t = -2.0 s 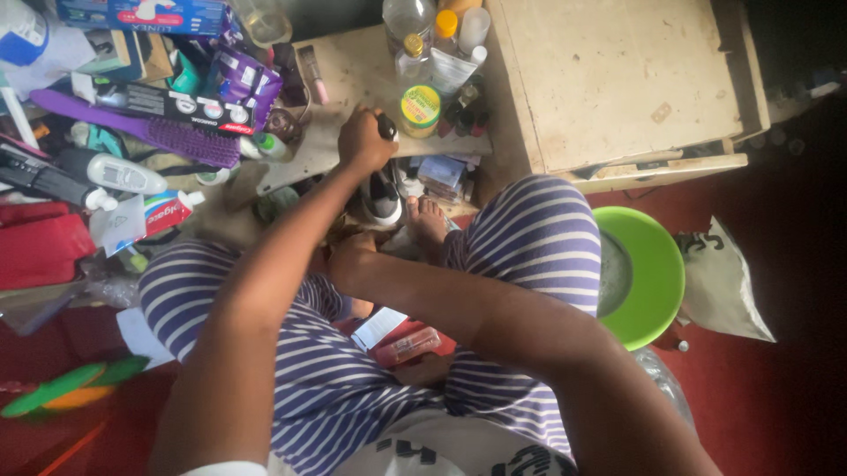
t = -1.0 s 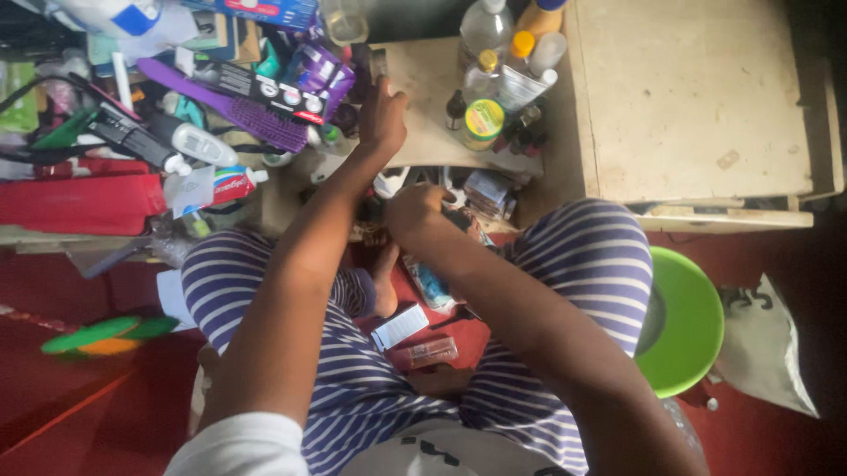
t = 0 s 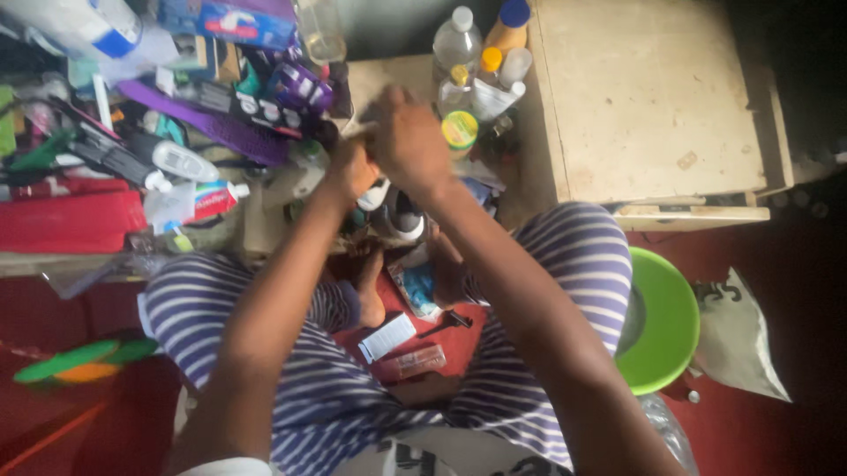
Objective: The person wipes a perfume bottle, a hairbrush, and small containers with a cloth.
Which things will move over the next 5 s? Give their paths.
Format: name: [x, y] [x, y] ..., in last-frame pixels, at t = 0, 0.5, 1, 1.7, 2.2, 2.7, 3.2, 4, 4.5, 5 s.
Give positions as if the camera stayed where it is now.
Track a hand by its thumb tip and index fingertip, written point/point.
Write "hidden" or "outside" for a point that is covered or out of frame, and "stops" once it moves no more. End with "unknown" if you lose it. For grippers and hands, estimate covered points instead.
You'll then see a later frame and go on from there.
slim clear bottle with pink cap: [377, 119] [356, 138] [326, 168] [325, 162] [324, 157] hidden hidden hidden hidden hidden
dark square perfume bottle: [340, 90] [340, 90] [340, 90] [340, 90] [340, 90] [340, 90] [340, 90] hidden hidden [357, 79]
grey-green cloth: hidden [330, 114] [311, 99] [274, 140] hidden hidden hidden hidden hidden hidden
left hand: [377, 135]/[390, 133] [331, 149]/[333, 107] [332, 150]/[342, 135] [290, 133]/[292, 115] [320, 141]/[339, 163] [476, 110]/[477, 97] [494, 95]/[504, 93] [411, 86]/[416, 75] [353, 111]/[351, 82] [360, 95]/[358, 60]
right hand: [387, 145]/[393, 118] [310, 106]/[319, 44] [313, 74]/[333, 90] [273, 181]/[271, 169] [361, 92]/[361, 91] [299, 263]/[294, 251] [297, 267]/[292, 258] [322, 211]/[321, 205] [350, 213]/[348, 202] [371, 160]/[375, 144]

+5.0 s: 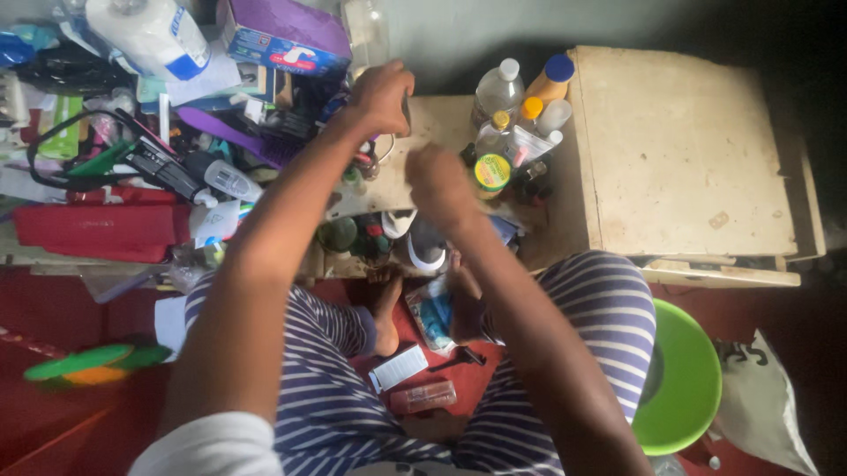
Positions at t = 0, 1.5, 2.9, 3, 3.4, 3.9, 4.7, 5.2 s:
dark square perfume bottle: [401, 112] [331, 130] [350, 125] [358, 120] [357, 112] [336, 114] [354, 127] [336, 124]
grey-green cloth: hidden [263, 126] [374, 170] [370, 177] [409, 118] [367, 168] [344, 166] [391, 219]
left hand: [401, 127]/[404, 95] [271, 124]/[326, 93] [316, 112]/[336, 80] [341, 109]/[350, 83] [381, 133]/[376, 112] [293, 126]/[355, 82] [298, 110]/[368, 84] [280, 120]/[340, 72]
right hand: [408, 189]/[413, 175] [291, 187]/[267, 138] [349, 194]/[355, 180] [348, 203]/[358, 185] [395, 171]/[391, 128] [401, 160]/[400, 123] [359, 206]/[331, 186] [415, 208]/[393, 195]

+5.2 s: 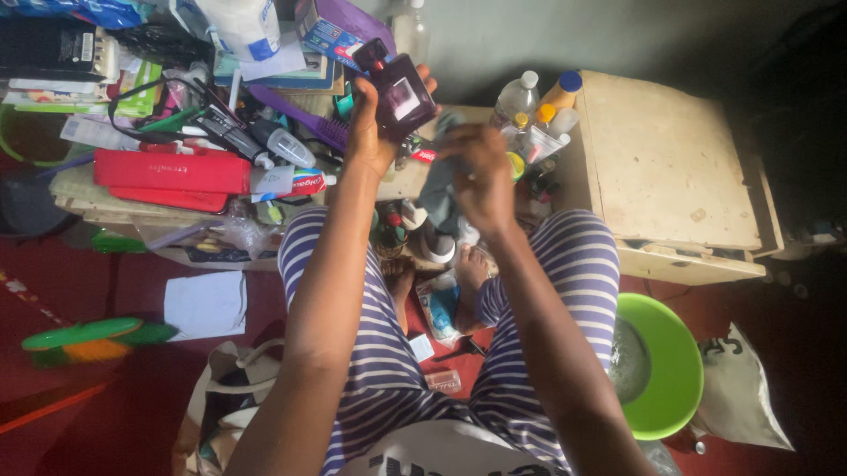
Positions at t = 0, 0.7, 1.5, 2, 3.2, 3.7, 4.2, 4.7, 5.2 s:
dark square perfume bottle: [401, 99] [426, 118] [429, 113] [412, 105] [429, 118] [436, 114] [432, 125] [442, 130] [437, 139]
grey-green cloth: [441, 178] [445, 163] [461, 125] [418, 142] [460, 134] [452, 134] [458, 147] [477, 113] [447, 125]
left hand: [359, 88]/[402, 63] [408, 98]/[449, 106] [452, 161]/[452, 87] [443, 129]/[426, 82] [457, 136]/[432, 88] [450, 127]/[426, 88] [444, 138]/[424, 98] [447, 138]/[437, 106] [461, 146]/[443, 110]
right hand: [460, 173]/[448, 156] [470, 163]/[454, 125] [474, 146]/[459, 121] [435, 149]/[442, 127] [472, 122]/[488, 124] [430, 145]/[458, 142] [444, 142]/[468, 136] [469, 126]/[480, 116] [454, 124]/[457, 109]

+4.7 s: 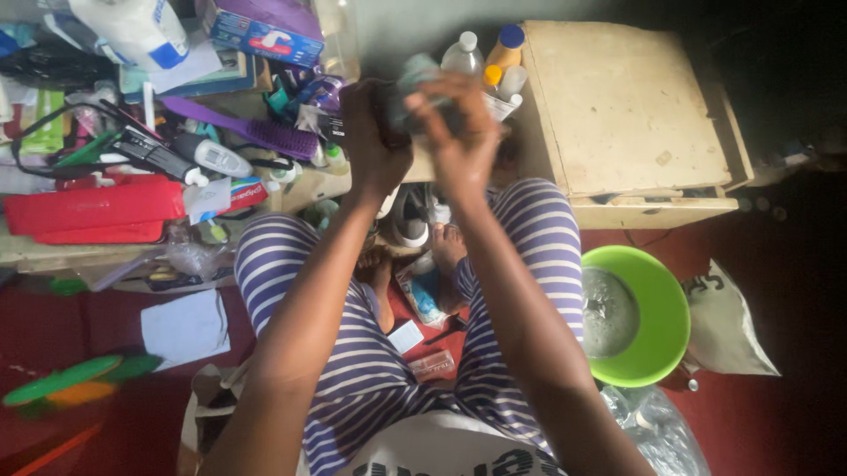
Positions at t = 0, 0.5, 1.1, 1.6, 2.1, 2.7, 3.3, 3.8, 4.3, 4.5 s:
dark square perfume bottle: [392, 114] [388, 124] [383, 135] [350, 117] [368, 140] [375, 134] [337, 115] [360, 129] [364, 120] [387, 131]
grey-green cloth: [420, 90] [393, 108] [417, 95] [367, 134] [411, 157] [422, 127] [376, 134] [382, 109] [366, 208] [375, 237]
left hand: [399, 121]/[380, 89] [413, 127]/[386, 93] [396, 166]/[395, 127] [378, 121]/[351, 86] [388, 170]/[393, 135] [363, 124]/[375, 110] [290, 94]/[339, 72] [328, 99]/[366, 86] [369, 136]/[368, 102] [388, 151]/[374, 124]
right hand: [414, 106]/[423, 93] [400, 106]/[401, 89] [416, 95]/[416, 72] [376, 131]/[361, 109] [398, 118]/[390, 105] [425, 82]/[442, 68] [366, 178]/[337, 166] [391, 130]/[382, 95] [387, 192]/[364, 160] [384, 224]/[368, 214]

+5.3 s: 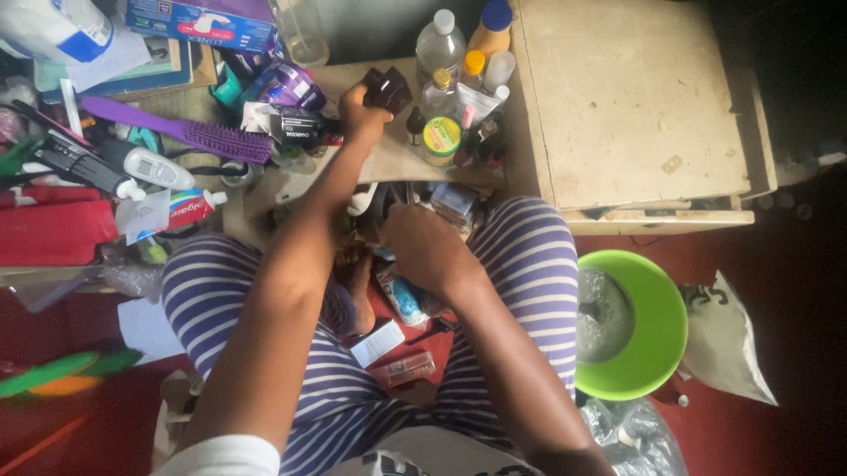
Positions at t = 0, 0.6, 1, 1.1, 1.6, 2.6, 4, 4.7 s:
dark square perfume bottle: [386, 93] [402, 104] [391, 96] stops
grey-green cloth: hidden hidden hidden hidden hidden outside [270, 86] [285, 204]
black and red Colgate box: [307, 130] [307, 130] [307, 130] [341, 136] [307, 120] outside outside outside
purple hairbrush: [183, 131] [183, 131] [183, 131] [183, 131] [183, 131] [183, 131] [182, 128] [129, 124]
left hand: [390, 117]/[382, 89] [396, 124]/[400, 94] [367, 115]/[373, 81] [345, 135]/[352, 113] [331, 117]/[334, 74] outside [254, 135]/[250, 154] [224, 168]/[200, 131]
right hand: [400, 250]/[390, 240] [388, 248]/[388, 245] [380, 257]/[380, 255] [376, 258]/[376, 252] [360, 261]/[355, 258] outside [281, 34]/[264, 4] [196, 168]/[197, 132]

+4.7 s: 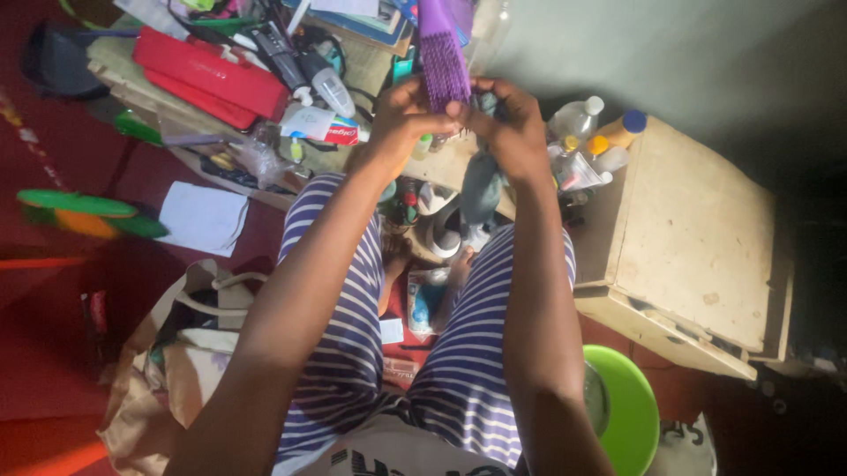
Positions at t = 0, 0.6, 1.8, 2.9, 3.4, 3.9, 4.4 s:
grey-green cloth: [483, 169] [489, 132] [431, 162] [469, 181] [419, 194] [417, 192] [434, 129]
purple hairbrush: [442, 56] [434, 84] [406, 69] [419, 79] [412, 107] [402, 106] [411, 79]
left hand: [452, 120]/[454, 88] [423, 58]/[436, 52] [362, 25]/[413, 46] [378, 20]/[417, 50] [406, 48]/[409, 76] [376, 43]/[391, 83] [398, 28]/[437, 41]
right hand: [453, 108]/[463, 87] [466, 96]/[508, 86] [422, 139]/[426, 120] [481, 139]/[489, 131] [454, 117]/[458, 110] [442, 123]/[447, 117] [409, 117]/[437, 97]

